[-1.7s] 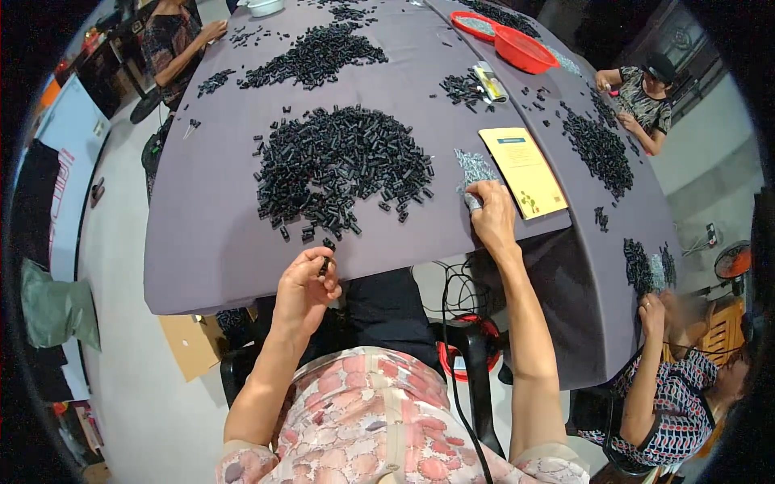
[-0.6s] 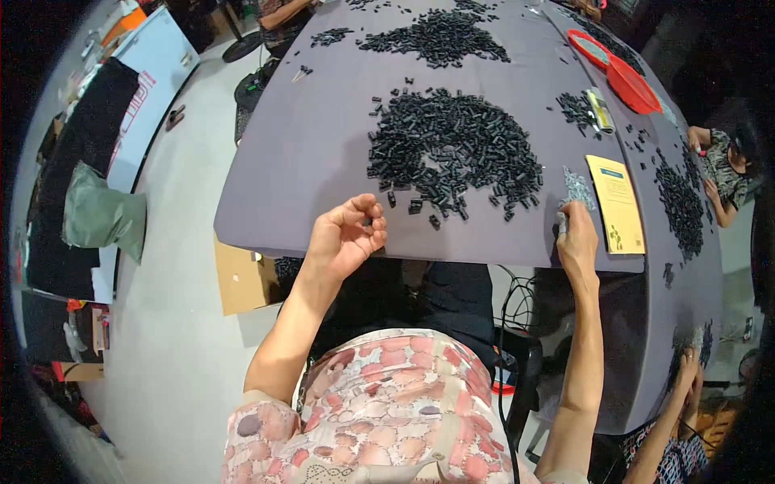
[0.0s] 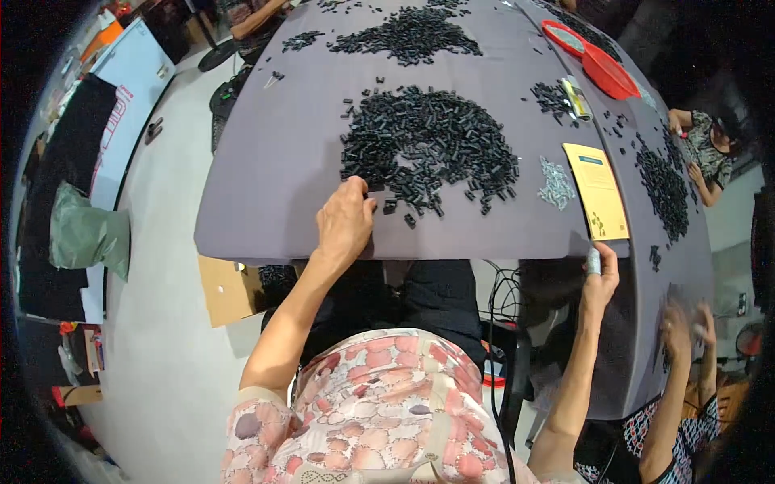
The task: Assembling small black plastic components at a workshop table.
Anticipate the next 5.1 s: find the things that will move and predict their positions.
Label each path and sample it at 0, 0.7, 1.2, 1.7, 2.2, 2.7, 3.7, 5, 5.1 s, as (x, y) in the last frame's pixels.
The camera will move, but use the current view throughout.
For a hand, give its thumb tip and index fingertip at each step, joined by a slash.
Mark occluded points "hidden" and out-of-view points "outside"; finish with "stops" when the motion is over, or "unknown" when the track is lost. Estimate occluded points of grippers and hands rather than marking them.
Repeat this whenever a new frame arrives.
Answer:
black plastic link assembly: (365, 226) (421, 233) (421, 235) (420, 236) (423, 238) (386, 229) (378, 228) (408, 232) (408, 232)
left hand: (370, 200)/(360, 192) (414, 229)/(421, 226) (412, 231)/(414, 225) (410, 228)/(416, 227) (414, 232)/(418, 231) (378, 222)/(388, 225) (369, 219)/(377, 220) (400, 234)/(411, 215) (399, 232)/(410, 215)
right hand: (593, 255)/(593, 245) (457, 262)/(437, 239) (444, 259)/(436, 234) (445, 251)/(431, 231) (449, 253)/(432, 233) (425, 219)/(411, 206) (420, 195)/(417, 183) (431, 250)/(425, 233) (433, 252)/(426, 232)

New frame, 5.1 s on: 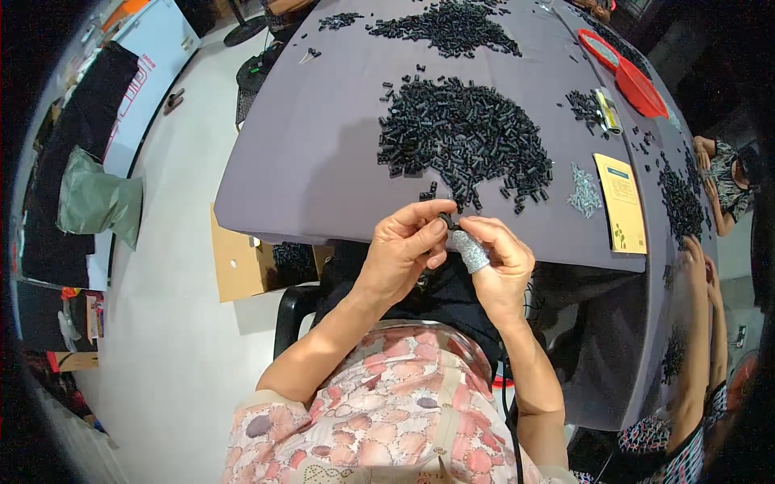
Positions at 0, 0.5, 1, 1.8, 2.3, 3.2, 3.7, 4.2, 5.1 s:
black plastic link assembly: (447, 221) (450, 222) (449, 222) (454, 225) (454, 225) (452, 225) (456, 238) (451, 243) (428, 253)
left hand: (439, 221)/(451, 205) (437, 218)/(443, 205) (438, 219)/(443, 205) (448, 229)/(450, 213) (444, 219)/(444, 208) (445, 223)/(443, 212) (448, 232)/(447, 207) (444, 240)/(442, 218) (436, 231)/(444, 225)
right hand: (468, 244)/(466, 223) (463, 244)/(464, 228) (461, 237)/(460, 227) (465, 239)/(468, 237) (463, 241)/(472, 232) (460, 238)/(469, 235) (452, 257)/(456, 221) (446, 252)/(449, 237) (512, 202)/(508, 187)

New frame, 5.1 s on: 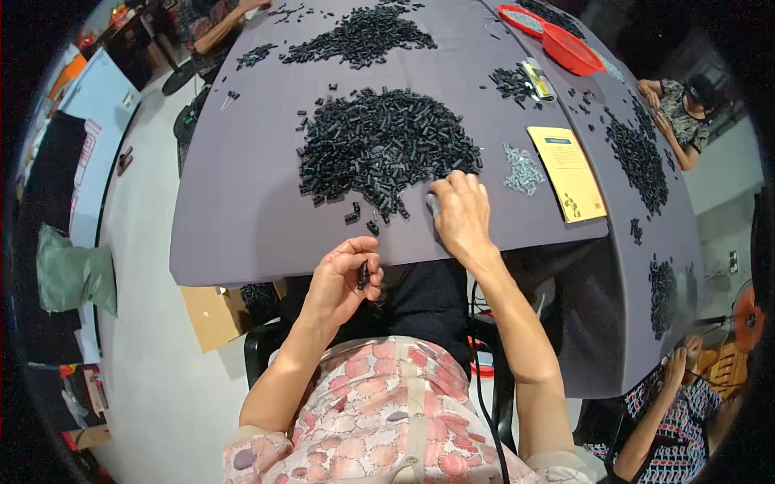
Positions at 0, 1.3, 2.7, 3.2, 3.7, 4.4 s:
black plastic link assembly: (362, 275) (385, 249) (375, 250) (372, 246) (364, 239) (371, 244)
left hand: (364, 252)/(372, 244) (380, 241)/(385, 243) (373, 254)/(378, 244) (370, 251)/(375, 242) (360, 244)/(367, 230) (368, 248)/(371, 238)
right hand: (442, 201)/(435, 187) (452, 212)/(443, 200) (425, 188)/(407, 181) (418, 183)/(393, 178) (417, 200)/(398, 190) (402, 254)/(385, 239)

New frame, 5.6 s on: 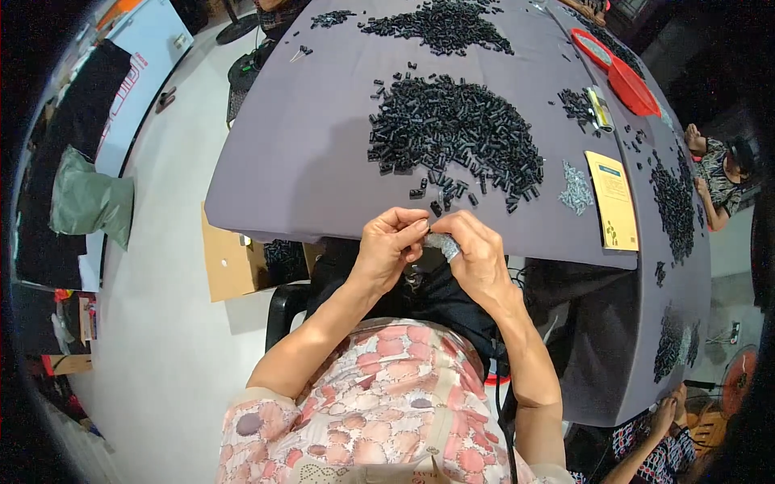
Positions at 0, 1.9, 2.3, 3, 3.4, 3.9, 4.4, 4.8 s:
black plastic link assembly: (427, 229) (414, 219) (413, 221) (422, 224) (441, 227) stops
left hand: (422, 220)/(426, 215) (407, 211)/(411, 211) (406, 211)/(410, 211) (414, 215)/(419, 215) (431, 219)/(436, 217) stops
right hand: (460, 245)/(442, 227) (520, 214)/(519, 203) (566, 211)/(566, 198) (569, 213)/(565, 202) (498, 243)/(487, 229) (460, 242)/(454, 230) stops

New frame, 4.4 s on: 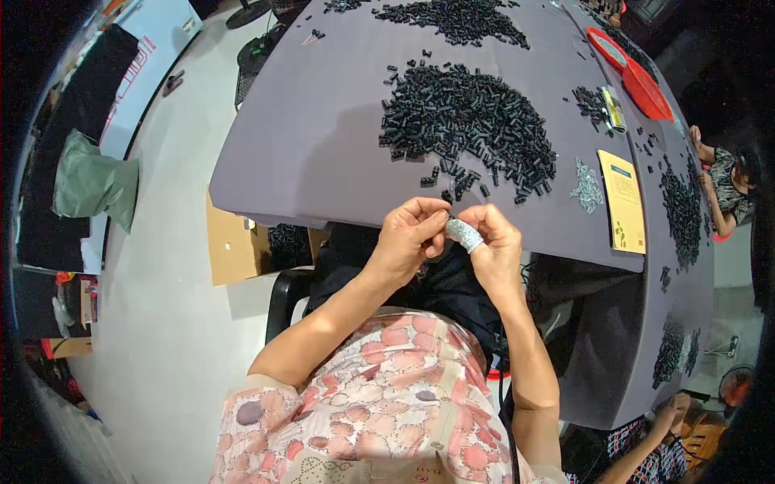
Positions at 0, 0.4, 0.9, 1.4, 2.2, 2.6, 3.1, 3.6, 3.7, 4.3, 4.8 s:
black plastic link assembly: (449, 218) (446, 215) (450, 220) (451, 218) (450, 216) (454, 221) (454, 226) (459, 224) (461, 225) (465, 223) (468, 224)
left hand: (442, 212)/(447, 208) (438, 207)/(443, 204) (442, 211)/(447, 207) (443, 207)/(446, 205) (443, 206)/(446, 199) (445, 212)/(443, 200) (447, 215)/(441, 199) (450, 220)/(445, 201) (451, 219)/(444, 200) (456, 216)/(447, 197) (458, 219)/(447, 213)
right hand: (466, 232)/(461, 223) (467, 237)/(460, 217) (470, 240)/(463, 221) (475, 239)/(466, 221) (465, 232)/(464, 213) (457, 237)/(458, 204) (445, 243)/(457, 204) (454, 242)/(467, 203) (458, 241)/(470, 203) (458, 242)/(475, 201) (460, 240)/(477, 201)

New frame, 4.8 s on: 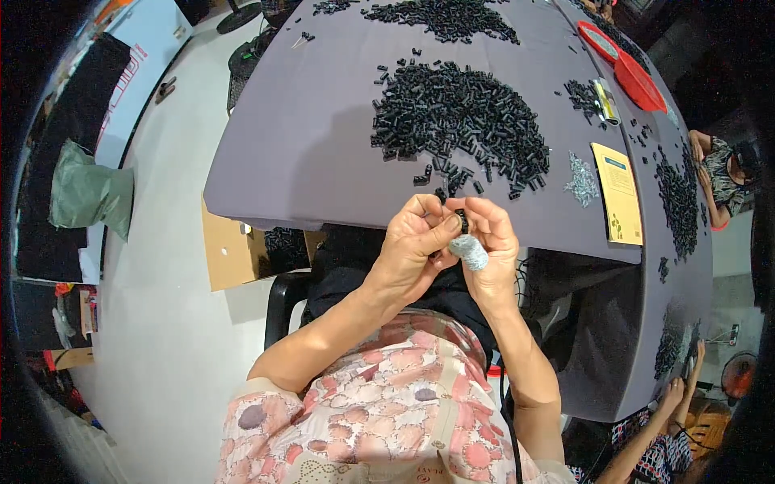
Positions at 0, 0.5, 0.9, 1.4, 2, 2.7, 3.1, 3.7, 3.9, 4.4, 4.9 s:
black plastic link assembly: (463, 221) (462, 220) (459, 214) (457, 212) (457, 217) (455, 214) (455, 217) (453, 213) stops
left hand: (452, 217)/(441, 211) (452, 216)/(447, 205) (448, 214)/(456, 197) (448, 211)/(453, 196) (453, 217)/(455, 203) (444, 212)/(448, 198) (450, 218)/(453, 203) (440, 208)/(447, 194) stops
right hand: (455, 238)/(471, 198) (455, 239)/(472, 208) (460, 231)/(474, 224) (460, 232)/(469, 225) (462, 238)/(471, 229) (459, 236)/(470, 223) (458, 237)/(469, 226) (458, 236)/(466, 223) (463, 233)/(470, 221) (467, 235)/(471, 219) (461, 225)/(458, 222)

